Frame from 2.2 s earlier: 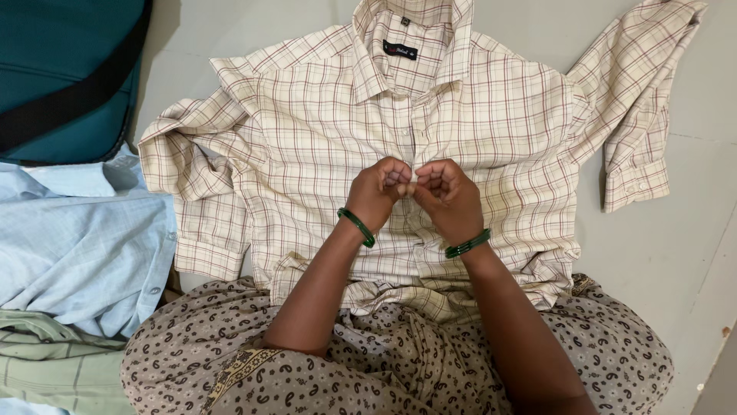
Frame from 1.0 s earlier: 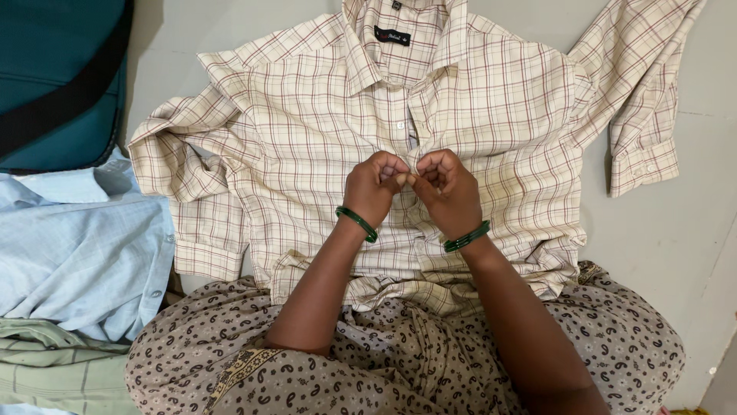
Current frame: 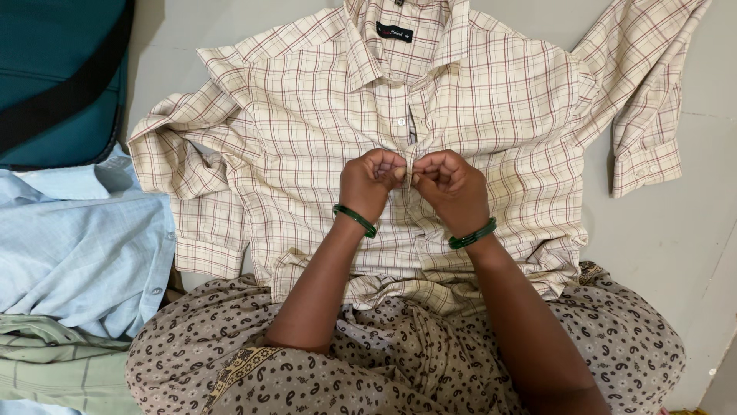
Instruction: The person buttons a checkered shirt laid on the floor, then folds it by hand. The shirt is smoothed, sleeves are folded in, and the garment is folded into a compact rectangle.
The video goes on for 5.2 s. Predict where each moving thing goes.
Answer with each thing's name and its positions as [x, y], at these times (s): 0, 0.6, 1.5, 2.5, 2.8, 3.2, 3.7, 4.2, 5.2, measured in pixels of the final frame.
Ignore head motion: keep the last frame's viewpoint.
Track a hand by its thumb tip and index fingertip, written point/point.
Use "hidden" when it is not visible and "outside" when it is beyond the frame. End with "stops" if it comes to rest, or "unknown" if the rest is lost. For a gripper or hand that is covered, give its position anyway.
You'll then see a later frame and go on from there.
left hand: [403, 169]/[405, 166] [406, 164]/[406, 168] [403, 167]/[398, 165] [407, 163]/[399, 158] [403, 167]/[388, 161] [397, 169]/[389, 160] [351, 166]/[290, 121] [357, 172]/[290, 118] [402, 193]/[382, 185]
right hand: [415, 176]/[418, 166] [413, 176]/[417, 164] [406, 181]/[412, 167] [410, 177]/[417, 171] [407, 182]/[413, 174] [408, 182]/[409, 178] [456, 142]/[484, 109] [448, 155]/[506, 116] [446, 156]/[446, 124]

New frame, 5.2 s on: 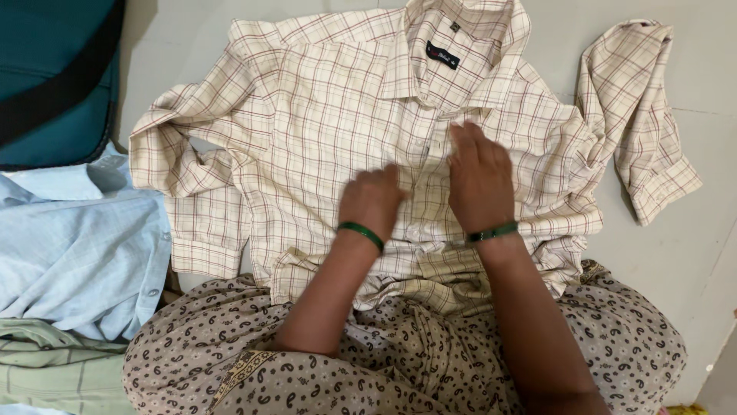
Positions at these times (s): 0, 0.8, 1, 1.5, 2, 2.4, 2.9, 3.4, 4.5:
cream checkered shirt: [420, 213] [418, 213] [420, 213] [423, 227] [421, 229] [418, 230] [411, 233] [414, 234] [407, 237]
left hand: [410, 195]/[390, 187] [431, 249]/[418, 244] [433, 252]/[420, 249] [404, 173]/[414, 153] [407, 169]/[409, 159] [405, 169]/[404, 167] [393, 175]/[396, 172] [402, 171]/[401, 168] [401, 168]/[401, 167]
right hand: [454, 160]/[456, 129] [421, 165]/[443, 155] [439, 163]/[461, 148] [425, 172]/[437, 153] [426, 164]/[429, 160] [419, 168]/[430, 171] [411, 177]/[416, 175] stops

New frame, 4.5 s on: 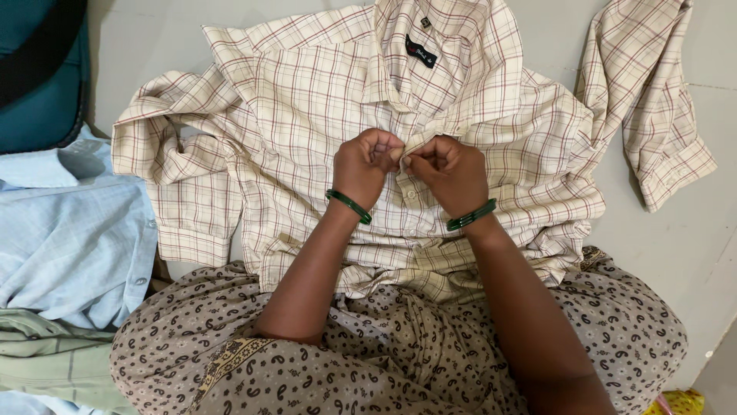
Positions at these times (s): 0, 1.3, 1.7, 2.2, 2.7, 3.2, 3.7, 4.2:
cream checkered shirt: [408, 222] [409, 221] [410, 221] [418, 215] [418, 247] [431, 133] [432, 136] [416, 136]
left hand: [401, 150]/[401, 149] [390, 152]/[388, 147] [397, 155]/[395, 145] [338, 111]/[284, 56] [343, 190]/[327, 180] [366, 125]/[289, 60] [374, 172]/[321, 92] [350, 170]/[310, 109]
right hand: [411, 158]/[412, 157] [404, 167]/[403, 163] [407, 169]/[404, 165] [493, 120]/[539, 82] [472, 184]/[472, 185] [503, 116]/[575, 85] [437, 163]/[502, 101] [454, 159]/[479, 111]

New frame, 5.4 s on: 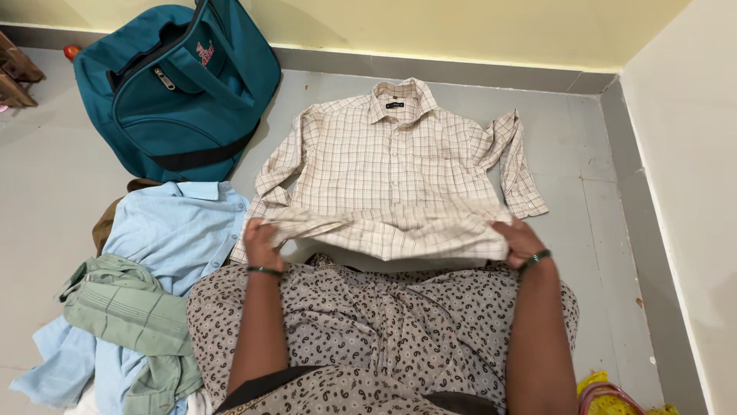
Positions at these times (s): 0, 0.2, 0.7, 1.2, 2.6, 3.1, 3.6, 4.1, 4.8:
cream checkered shirt: [391, 194] [392, 200] [386, 193] [382, 196] [386, 203] [382, 207] stops
left hand: [272, 227]/[268, 224] [243, 261]/[236, 254] [337, 291]/[318, 257] [339, 279]/[309, 271] [386, 313]/[386, 302] [406, 300]/[403, 291] [405, 311]/[396, 301] [401, 304]/[396, 304] [385, 317]/[404, 271]
right hand: [490, 222]/[493, 216] [518, 255]/[514, 238] [455, 235]/[457, 225] [434, 250]/[449, 247] [427, 278]/[419, 251] [424, 336]/[400, 326] [428, 261]/[427, 256] [423, 266]/[422, 262] [377, 176]/[391, 158]

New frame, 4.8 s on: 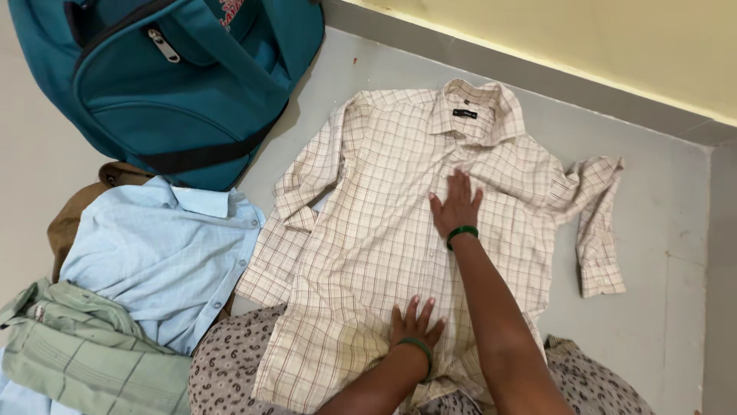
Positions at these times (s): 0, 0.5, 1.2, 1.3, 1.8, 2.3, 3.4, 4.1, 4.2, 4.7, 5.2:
cream checkered shirt: [432, 244] [434, 228] [433, 228] [430, 229] [449, 222] [449, 222] [449, 222] [452, 246] [453, 246] [451, 229] [446, 216]
left hand: [413, 375]/[442, 320] [428, 363]/[441, 317] [431, 352]/[457, 312] [438, 352]/[457, 315] [373, 297]/[341, 272] [364, 284]/[334, 264] [364, 308]/[343, 264] [411, 291]/[391, 273] [412, 290]/[392, 272] [415, 279]/[401, 255] [422, 274]/[410, 251]
right hand: [432, 194]/[452, 174] [437, 140]/[463, 122] [428, 242]/[454, 213] [434, 265]/[464, 233] [461, 298]/[471, 263] [454, 291]/[473, 250] [467, 325]/[469, 272] [485, 365]/[514, 310] [491, 359]/[517, 312] [522, 329]/[540, 324] [528, 375]/[544, 376]

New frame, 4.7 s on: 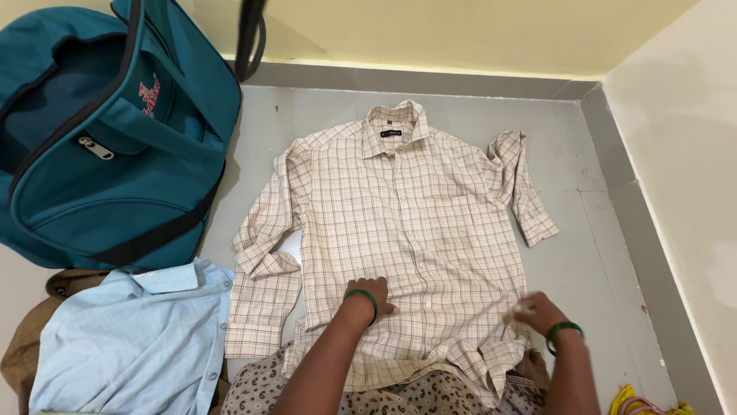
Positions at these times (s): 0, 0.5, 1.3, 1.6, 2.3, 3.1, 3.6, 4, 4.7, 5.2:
cream checkered shirt: [412, 254] [404, 244] [401, 242] [407, 240] [403, 255] [402, 282] [400, 284] [397, 282] [398, 284] [397, 277]
left hand: [397, 312]/[378, 292] [402, 305]/[385, 284] [396, 276]/[386, 228] [374, 245]/[336, 208] [374, 252]/[335, 251] [368, 209]/[340, 193] [346, 206]/[339, 208] [337, 206]/[333, 210] [339, 203]/[333, 213] [343, 204]/[344, 185]
right hand: [509, 314]/[523, 301] [528, 354]/[542, 348] [480, 219]/[487, 206] [396, 200]/[416, 176] [397, 231]/[413, 203] [402, 194]/[423, 173] [403, 200]/[411, 173] [409, 207]/[425, 172] [414, 221]/[431, 194] [417, 220]/[426, 186]

